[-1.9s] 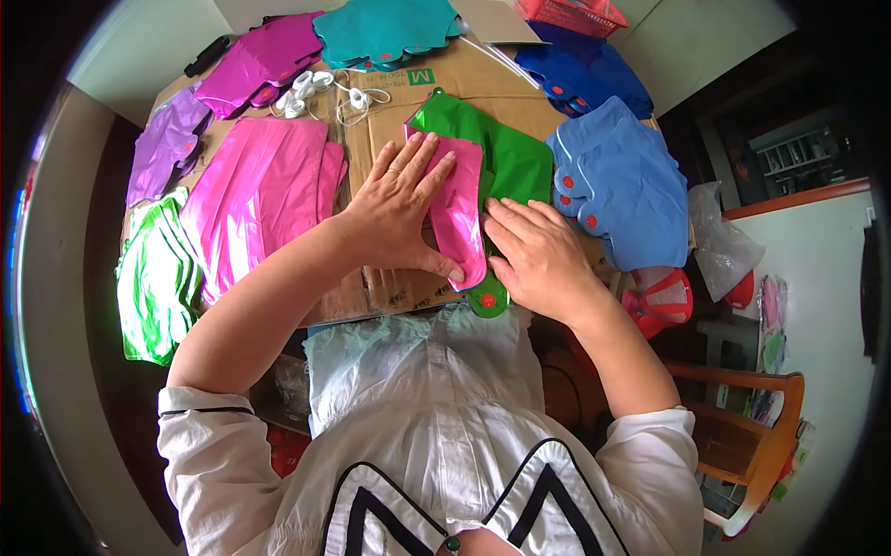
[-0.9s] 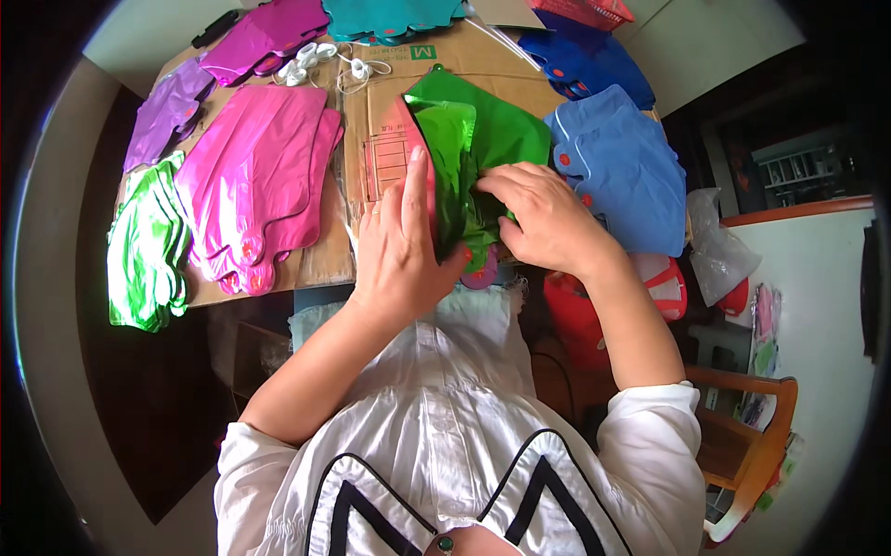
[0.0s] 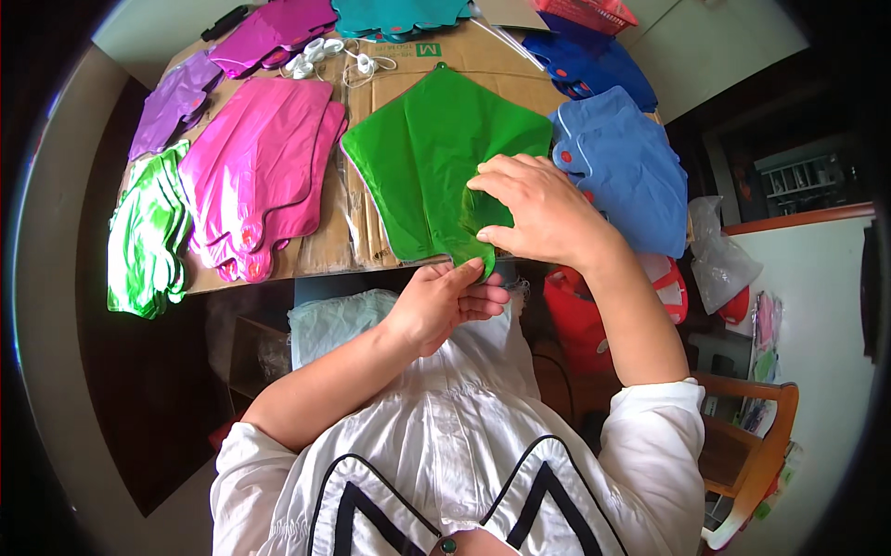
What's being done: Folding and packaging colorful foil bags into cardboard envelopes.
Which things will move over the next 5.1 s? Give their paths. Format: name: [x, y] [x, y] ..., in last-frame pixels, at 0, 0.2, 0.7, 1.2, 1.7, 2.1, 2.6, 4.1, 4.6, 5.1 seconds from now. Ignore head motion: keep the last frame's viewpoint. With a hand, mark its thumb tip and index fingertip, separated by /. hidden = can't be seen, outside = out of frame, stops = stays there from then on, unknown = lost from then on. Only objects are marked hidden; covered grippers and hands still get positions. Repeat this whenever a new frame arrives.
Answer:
green and pink foil balloon bundle: [445, 164] [439, 180] [433, 200] [438, 195] [450, 205] [445, 210] [448, 207] [434, 194] [435, 195] [434, 204]
left hand: [473, 260]/[491, 279] [447, 282]/[466, 298] [437, 277]/[461, 291] [453, 278]/[467, 292] [449, 290]/[454, 304] [464, 296]/[471, 310] [459, 292]/[466, 304] [447, 271]/[447, 290] stops
right hand: [494, 233]/[479, 180] [500, 282]/[471, 229] [471, 298]/[467, 284] [473, 296]/[467, 284] [495, 117]/[501, 127] [435, 98]/[456, 101] [438, 104]/[443, 102] [381, 144]/[366, 143] [377, 140]/[359, 140] [375, 164]/[377, 162]

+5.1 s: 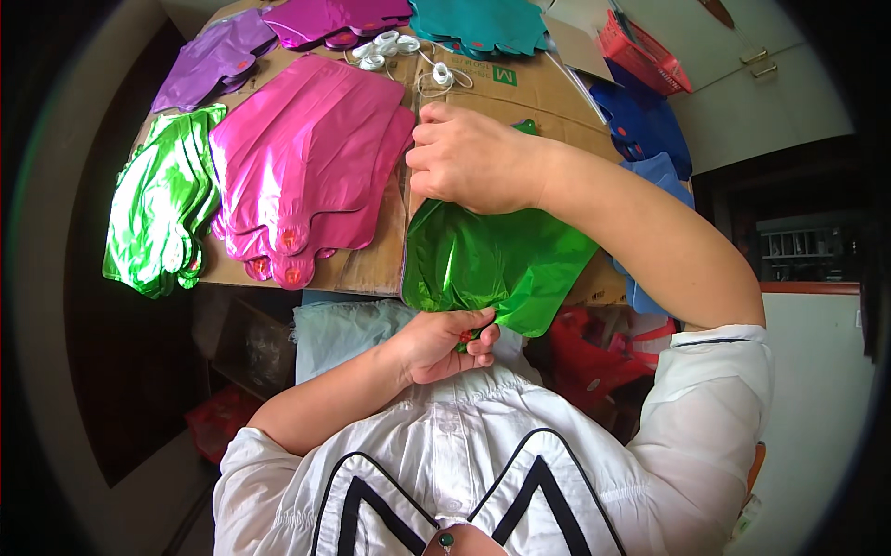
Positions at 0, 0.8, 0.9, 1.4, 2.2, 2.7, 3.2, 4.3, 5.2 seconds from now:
green and pink foil balloon bundle: [494, 243] [508, 248] [510, 248] [511, 244] [515, 243] [516, 244] [514, 244] [521, 228] [525, 218]
left hand: [490, 304]/[486, 325] [493, 307]/[490, 317] [493, 305]/[489, 320] [494, 308]/[487, 324] [495, 312]/[489, 325] [494, 313]/[490, 323] [470, 343]/[483, 357] [459, 283]/[505, 177] [481, 268]/[500, 154]
right hand: [442, 187]/[445, 186] [517, 217]/[508, 202] [519, 220]/[511, 204] [518, 216]/[514, 205] [525, 210]/[512, 196] [524, 209]/[511, 198] [520, 213]/[508, 199] [566, 270]/[566, 248] [562, 224]/[559, 231]

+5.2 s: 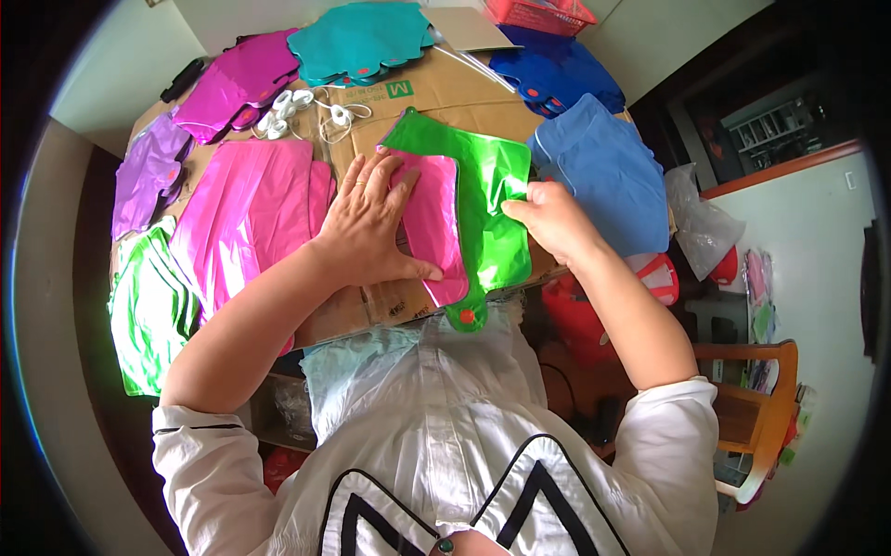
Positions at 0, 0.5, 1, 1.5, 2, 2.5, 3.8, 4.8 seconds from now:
green and pink foil balloon bundle: [462, 215] [459, 214] [462, 215] [462, 215] [464, 215] [429, 202] [438, 216] [438, 216]
right hand: [502, 205]/[503, 212] [497, 261]/[493, 250] [503, 182]/[504, 184] [498, 218]/[504, 204] [498, 183]/[500, 179] [429, 235]/[435, 209] [470, 215]/[455, 195] [470, 214]/[458, 168]

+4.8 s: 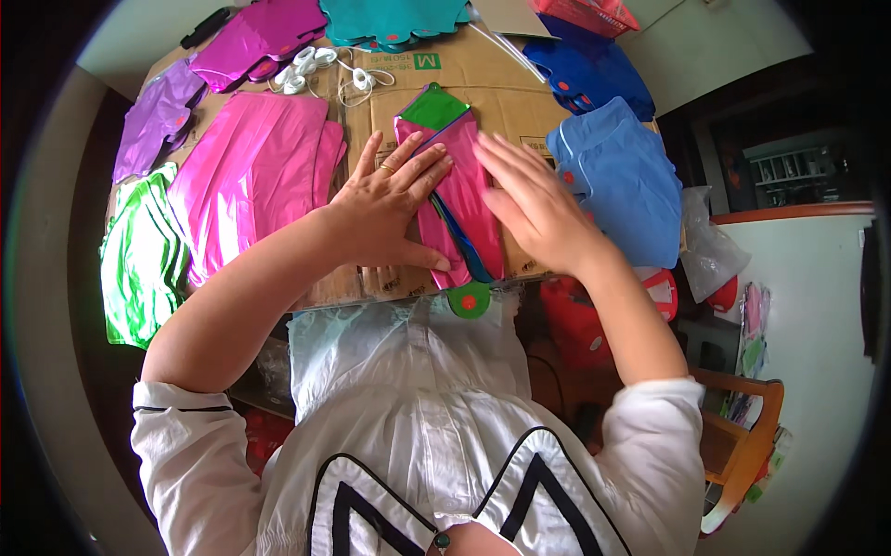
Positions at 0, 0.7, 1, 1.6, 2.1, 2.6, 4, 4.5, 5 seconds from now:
green and pink foil balloon bundle: [452, 195] [449, 182] [450, 179] [456, 181] [450, 187] [457, 192] [491, 193] [481, 199] [478, 185]
left hand: [444, 266]/[447, 157] [443, 264]/[448, 158] [438, 241]/[451, 154] [440, 234]/[450, 158] [437, 254]/[451, 156] [442, 265]/[447, 156] [472, 225]/[486, 216] [467, 231]/[480, 217] [441, 193]/[457, 194]
right hand: [487, 198]/[482, 149] [457, 263]/[459, 196] [455, 261]/[458, 196] [461, 259]/[460, 196] [460, 247]/[469, 178] [524, 228]/[514, 204] [509, 217]/[495, 208] [512, 230]/[491, 215] [517, 206]/[498, 185]

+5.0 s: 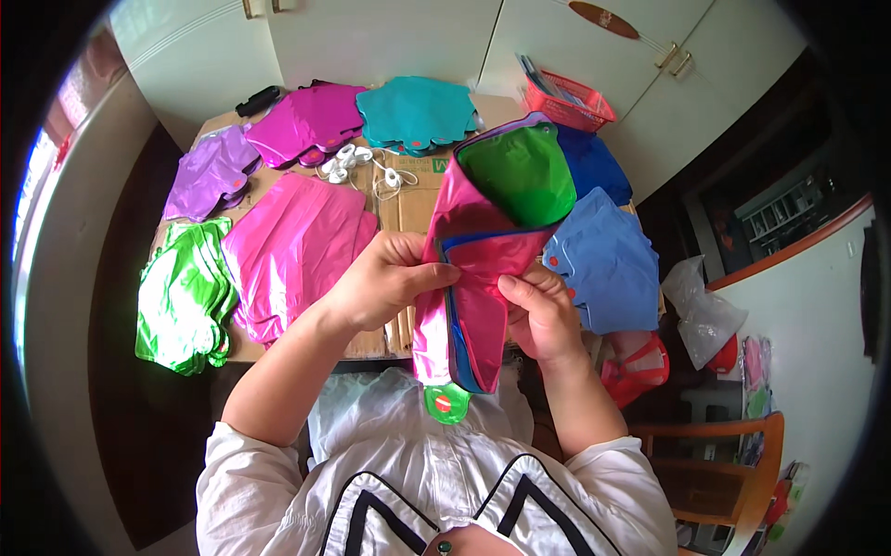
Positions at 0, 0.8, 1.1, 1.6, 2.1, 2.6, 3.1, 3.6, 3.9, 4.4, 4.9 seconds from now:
green and pink foil balloon bundle: [477, 264] [469, 308] [463, 295] [453, 313] [476, 287] [478, 301] [464, 315] [467, 327] [473, 369] [486, 362] [479, 295]
left hand: [452, 270]/[463, 271] [445, 277]/[469, 276] [446, 294]/[460, 285] [438, 303]/[455, 299] [420, 291]/[442, 287] [431, 339]/[445, 332] [454, 312]/[455, 323] [443, 313]/[448, 326] [435, 332]/[456, 335] [445, 353]/[467, 304] [455, 319]/[464, 319]
right hand: [504, 278]/[491, 263] [524, 273]/[499, 277] [507, 297]/[540, 221] [487, 320]/[479, 303] [507, 291]/[498, 286] [505, 301]/[498, 300] [490, 315]/[481, 316] [503, 320]/[495, 332] [523, 344]/[503, 338] [528, 329]/[501, 327] [491, 322]/[482, 313]

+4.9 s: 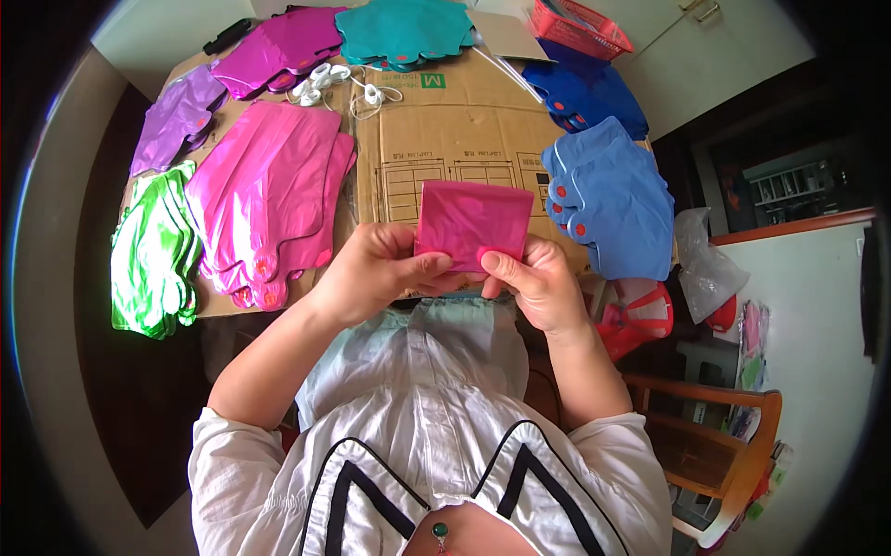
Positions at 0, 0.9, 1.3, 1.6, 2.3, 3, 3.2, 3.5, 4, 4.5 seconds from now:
green and pink foil balloon bundle: [473, 227] [513, 223] [602, 185] [616, 184] [669, 172] [478, 288] [474, 290] [477, 284] [469, 290] [457, 281]
brown cardboard packaging card with blue barcode flap: [507, 36] [507, 36] [512, 32] [512, 35] [566, 36] [467, 260] [475, 252] [485, 253] [487, 258] [479, 256]
left hand: [443, 256]/[455, 255] [466, 220]/[485, 216] [507, 56]/[507, 56] [491, 57]/[494, 60] [531, 50]/[536, 40] [433, 339]/[437, 312] [445, 318]/[457, 305] [450, 307]/[455, 302] [447, 302]/[453, 293] [447, 297]/[455, 292]
right hand: [488, 261]/[477, 249] [516, 238]/[504, 226] [606, 197]/[601, 195] [621, 195]/[617, 189] [669, 193]/[667, 175] [485, 305]/[479, 302] [477, 307]/[475, 300] [482, 313]/[486, 301] [445, 327]/[431, 260] [454, 333]/[440, 256]

